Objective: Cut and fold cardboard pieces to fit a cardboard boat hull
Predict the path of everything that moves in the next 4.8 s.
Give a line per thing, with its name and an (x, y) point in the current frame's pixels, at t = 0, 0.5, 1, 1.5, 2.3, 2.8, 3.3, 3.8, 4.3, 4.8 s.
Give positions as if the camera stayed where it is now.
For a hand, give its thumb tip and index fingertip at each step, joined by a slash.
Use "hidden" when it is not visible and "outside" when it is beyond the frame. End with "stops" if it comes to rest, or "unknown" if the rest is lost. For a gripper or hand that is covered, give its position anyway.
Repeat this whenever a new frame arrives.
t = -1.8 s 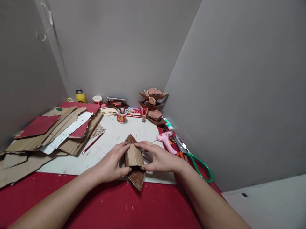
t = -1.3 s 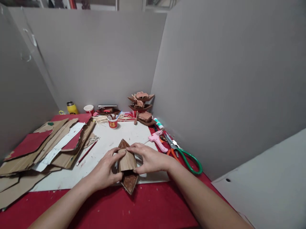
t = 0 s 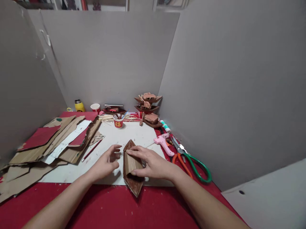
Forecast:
curved brown and red cardboard piece: (134, 163) (131, 164) (135, 161) (138, 161) (137, 163) (136, 162) (136, 163) (138, 166) (138, 169) (137, 170)
brown cardboard boat hull: (133, 169) (132, 170) (134, 168) (139, 167) (139, 167) (138, 167) (137, 166) (139, 168) (140, 171) (140, 171)
left hand: (117, 166)/(123, 148) (131, 176)/(128, 153) (130, 172)/(128, 147) (129, 169)/(126, 146) (134, 161)/(136, 151) (134, 159)/(137, 151) (135, 160)/(138, 152) (127, 171)/(134, 152) (128, 175)/(135, 155) (131, 177)/(134, 157)
right hand: (133, 176)/(125, 152) (133, 175)/(124, 155) (134, 175)/(129, 146) (136, 176)/(130, 143) (149, 173)/(146, 150) (143, 173)/(139, 160) (144, 173)/(136, 157) (147, 170)/(136, 158) (149, 171)/(134, 157) (150, 172)/(136, 161)

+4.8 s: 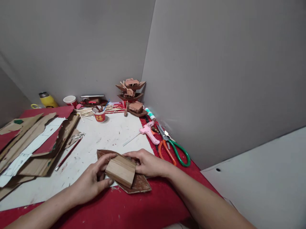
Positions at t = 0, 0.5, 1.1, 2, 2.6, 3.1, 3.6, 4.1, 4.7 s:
curved brown and red cardboard piece: (121, 170) (120, 170) (119, 167) (119, 165) (115, 166) (114, 166) (115, 170) (113, 168) (112, 167)
brown cardboard boat hull: (123, 173) (123, 174) (122, 173) (121, 172) (116, 171) (115, 170) (117, 175) (116, 174) (115, 172)
left hand: (113, 181)/(116, 156) (114, 184)/(113, 154) (110, 179)/(113, 151) (108, 176)/(113, 149) (107, 178)/(111, 148) (107, 175)/(106, 149) (107, 174)/(105, 150) (102, 179)/(106, 154) (104, 175)/(105, 153)
right hand: (135, 169)/(119, 160) (133, 171)/(119, 162) (130, 170)/(118, 160) (131, 169)/(118, 160) (125, 170)/(111, 159) (123, 171)/(113, 163) (125, 173)/(113, 165) (124, 172)/(115, 163) (123, 170)/(114, 162)

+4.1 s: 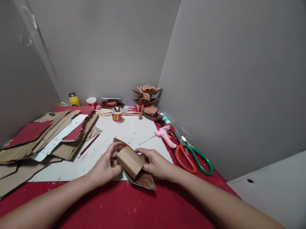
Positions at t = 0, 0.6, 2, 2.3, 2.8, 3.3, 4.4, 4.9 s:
curved brown and red cardboard piece: (130, 161) (129, 160) (130, 160) (127, 156) (137, 150) (125, 179) (108, 168) (110, 167)
brown cardboard boat hull: (133, 166) (136, 159) (138, 159) (133, 160) (129, 177) stops
scissors with orange and green handles: (188, 151) (188, 151) (188, 151) (188, 151) (188, 151) (188, 151) (186, 148) (203, 161)
left hand: (120, 168)/(125, 147) (123, 164)/(124, 145) (126, 159)/(127, 157) (126, 159)/(127, 158) (116, 147)/(117, 141) (127, 158)/(132, 156) (110, 147)/(113, 144) (112, 147)/(114, 143)
right hand: (140, 167)/(131, 157) (139, 165)/(131, 156) (142, 170)/(130, 156) (135, 170)/(126, 167) (148, 142)/(141, 139) (133, 164)/(133, 168) (189, 153)/(192, 146) (217, 155)/(197, 161)

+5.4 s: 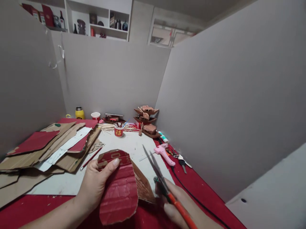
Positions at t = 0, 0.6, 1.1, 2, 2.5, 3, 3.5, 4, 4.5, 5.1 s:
curved brown and red cardboard piece: (119, 186) (121, 193) (129, 197) (180, 221) (180, 222) (166, 214) (158, 219) (155, 220) (150, 206) (152, 200)
scissors with orange and green handles: (183, 185) (154, 199) (163, 203) outside outside (221, 226) (196, 225) (191, 224) (198, 220) (196, 224)
left hand: (119, 161)/(121, 158) (119, 164)/(120, 156) (126, 169)/(128, 158) (177, 189)/(174, 182) (183, 194)/(182, 196) (170, 181)/(169, 179) (163, 187)/(164, 191) (161, 188)/(161, 191) (150, 175)/(149, 172) (146, 173)/(146, 166)

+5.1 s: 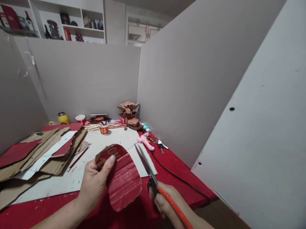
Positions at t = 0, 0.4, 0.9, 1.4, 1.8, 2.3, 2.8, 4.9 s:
curved brown and red cardboard piece: (121, 176) (132, 206) (140, 157) (112, 158) (107, 163) (109, 163) (109, 165) hidden
scissors with orange and green handles: (157, 187) (162, 168) (170, 151) (157, 167) (154, 186) (153, 191) (155, 193) (157, 200)
left hand: (116, 157)/(118, 153) (143, 200)/(143, 200) (132, 173)/(132, 171) (114, 157)/(115, 166) (108, 161)/(105, 178) (110, 163)/(106, 179) (111, 164)/(106, 185) unknown
right hand: (156, 195)/(154, 203) (143, 176)/(143, 170) (151, 149)/(152, 149) (144, 175)/(141, 176) (150, 203)/(146, 193) (147, 206)/(151, 208) (147, 205)/(162, 207) (152, 217)/(174, 212)

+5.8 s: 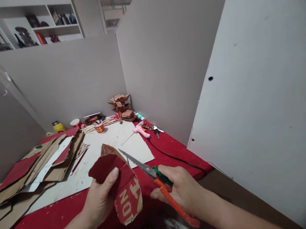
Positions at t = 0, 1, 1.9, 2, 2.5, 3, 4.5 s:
curved brown and red cardboard piece: (120, 181) (96, 170) (115, 154) (115, 155) (116, 161) (117, 164) (120, 162)
scissors with orange and green handles: (158, 180) (161, 136) (164, 141) stops
left hand: (120, 167)/(114, 156) (101, 162)/(102, 155) (107, 152)/(107, 154) (107, 153)/(108, 154) (107, 160)/(108, 164) (107, 163)/(111, 165) (115, 173)/(116, 170)
right hand: (150, 190)/(169, 185) (161, 138)/(161, 136) (127, 152)/(120, 151) (126, 155)/(121, 155) (128, 162)/(125, 162) (129, 165)/(128, 167) (129, 158)/(127, 161)

